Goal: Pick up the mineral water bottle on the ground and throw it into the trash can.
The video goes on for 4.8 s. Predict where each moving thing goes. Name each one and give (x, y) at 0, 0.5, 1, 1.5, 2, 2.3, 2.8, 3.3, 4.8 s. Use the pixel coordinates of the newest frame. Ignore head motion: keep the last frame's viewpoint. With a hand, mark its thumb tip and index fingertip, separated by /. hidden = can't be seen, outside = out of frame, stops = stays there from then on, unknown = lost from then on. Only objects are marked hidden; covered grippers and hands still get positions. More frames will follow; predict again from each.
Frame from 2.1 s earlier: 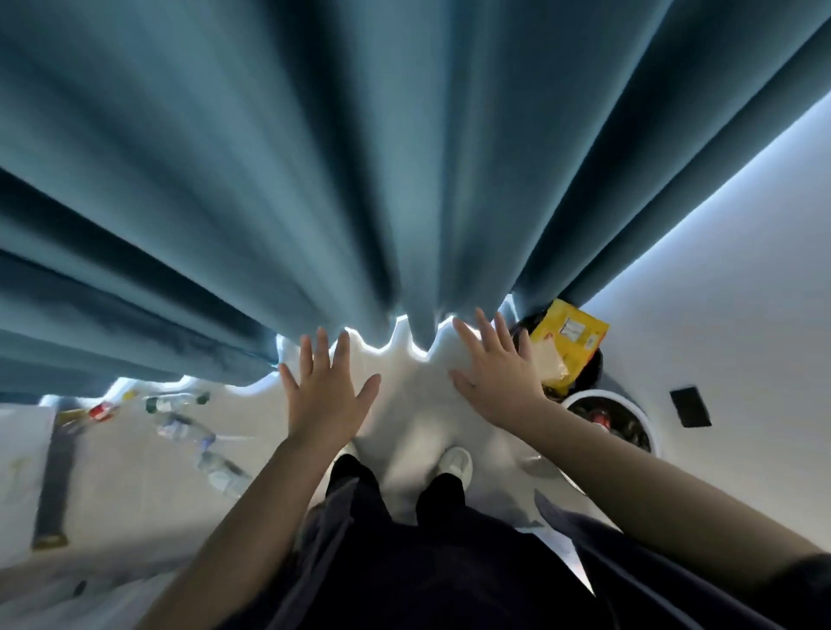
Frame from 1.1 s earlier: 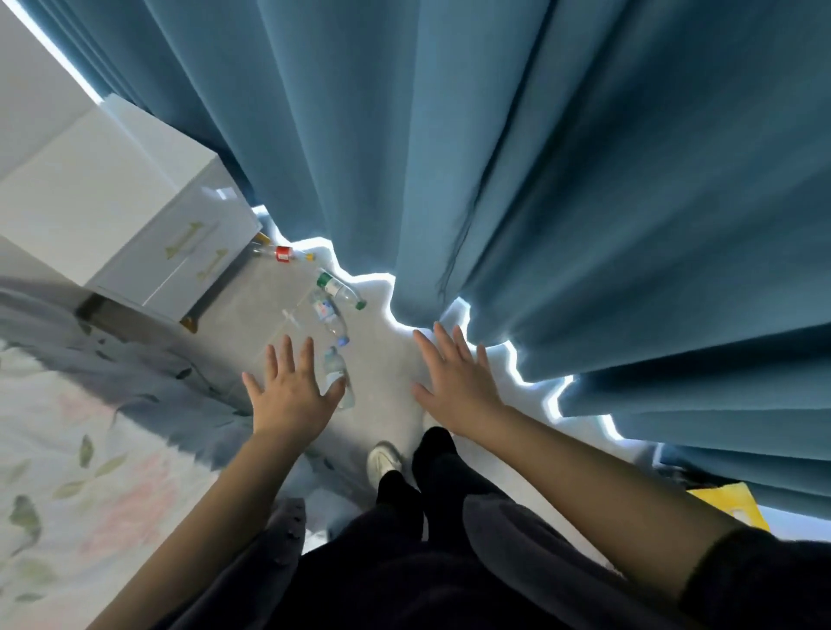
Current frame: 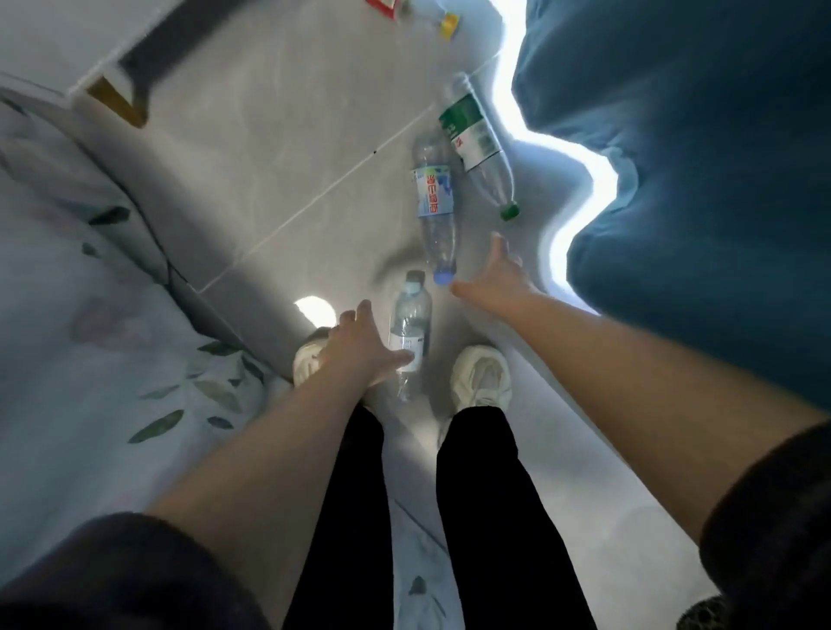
small clear bottle with pale blue cap: (410, 335) (411, 339) (340, 282) hidden hidden hidden hidden hidden outside
clear bottle with blue cap and blue-white label: (435, 201) (433, 193) (482, 137) hidden hidden hidden hidden hidden outside
left hand: (411, 352)/(365, 300) (430, 328)/(397, 302) (380, 268)/(319, 213) unknown
right hand: (448, 282)/(497, 233) (420, 239)/(458, 226) (461, 237)/(512, 199) unknown

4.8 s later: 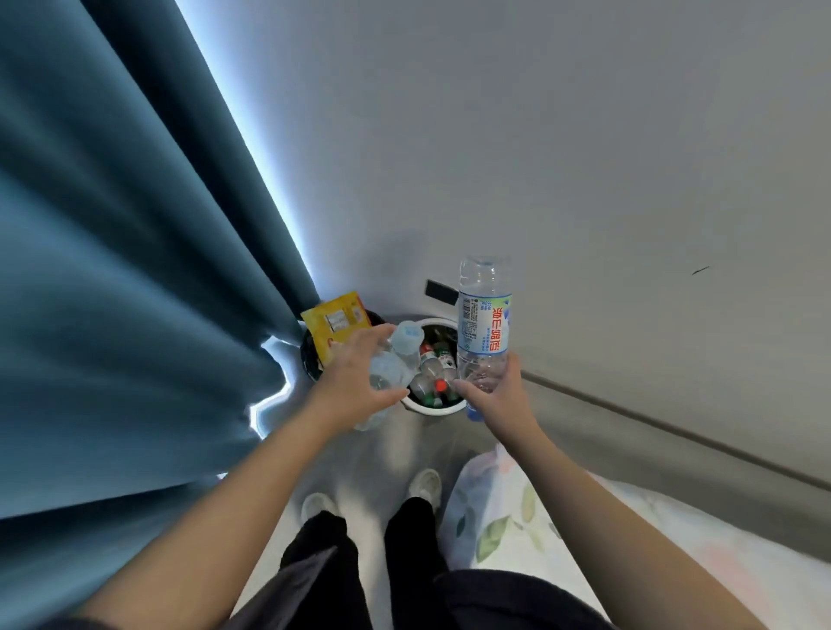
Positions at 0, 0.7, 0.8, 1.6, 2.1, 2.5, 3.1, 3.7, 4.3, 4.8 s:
small clear bottle with pale blue cap: (387, 374) (421, 369) (418, 374) stops
clear bottle with blue cap and blue-white label: (483, 331) (456, 365) (452, 361) stops
left hand: (410, 388)/(395, 326) (412, 382)/(436, 366) (408, 386)/(433, 372) (430, 379)/(421, 361) (406, 375)/(390, 348) (360, 429)/(322, 388) outside outside outside outside
right hand: (455, 386)/(483, 358) (452, 381)/(465, 384) (446, 378)/(462, 382) (448, 377)/(449, 354) (464, 396)/(471, 364) (443, 428)/(450, 379) (272, 582)/(236, 514) outside outside outside

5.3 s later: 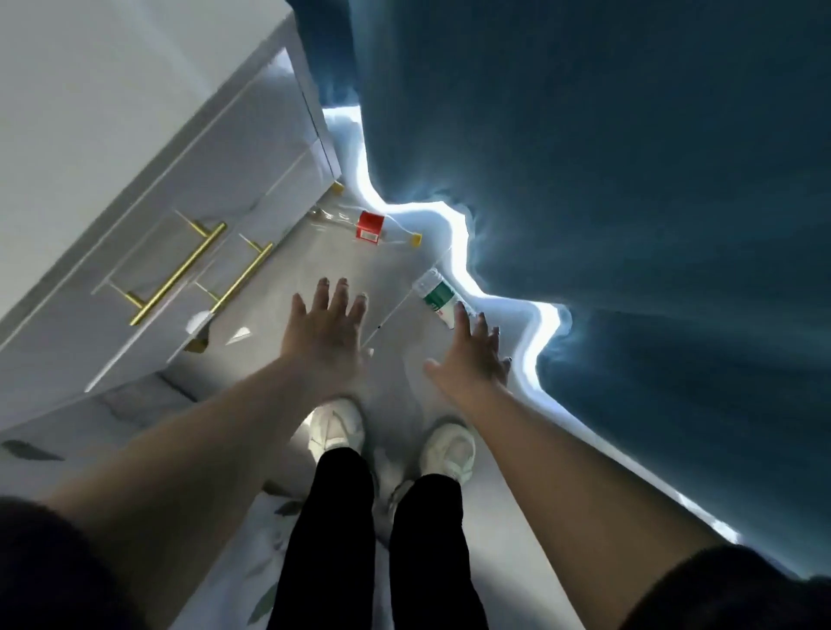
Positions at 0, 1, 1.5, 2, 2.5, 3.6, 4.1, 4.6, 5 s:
clear bottle with green cap and green-white label: (447, 305) (455, 350) (471, 381) outside hidden hidden outside outside outside
clear bottle with yellow cap and red label: (367, 227) (354, 297) (355, 357) (561, 610) hidden hidden hidden outside outside
left hand: (373, 341)/(363, 283) (381, 316)/(373, 278) (362, 376)/(379, 351) outside/(661, 493) unknown
right hand: (427, 357)/(461, 301) (438, 351)/(456, 313) (453, 383)/(476, 350) outside unknown

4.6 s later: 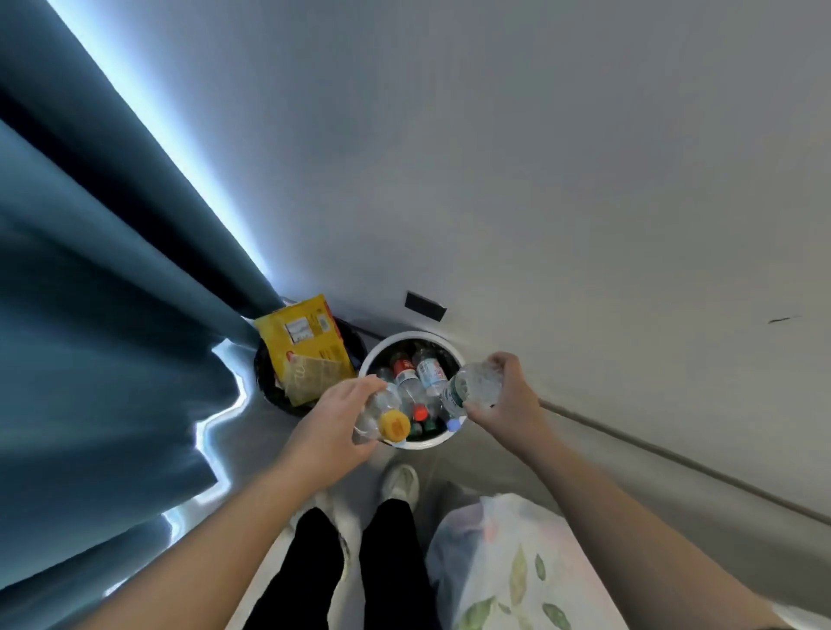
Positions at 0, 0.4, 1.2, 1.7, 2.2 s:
clear bottle with green cap and green-white label: (467, 390) (428, 371) stops
clear bottle with yellow cap and red label: (377, 410) (404, 387) (407, 394) stops
left hand: (378, 435)/(387, 382) (394, 399)/(414, 367) (416, 398)/(412, 372) (416, 408)/(407, 375) (411, 401)/(402, 374)
right hand: (463, 403)/(487, 360) (439, 397)/(425, 364) (428, 390)/(425, 369) (435, 397)/(430, 373) (427, 389)/(427, 366)

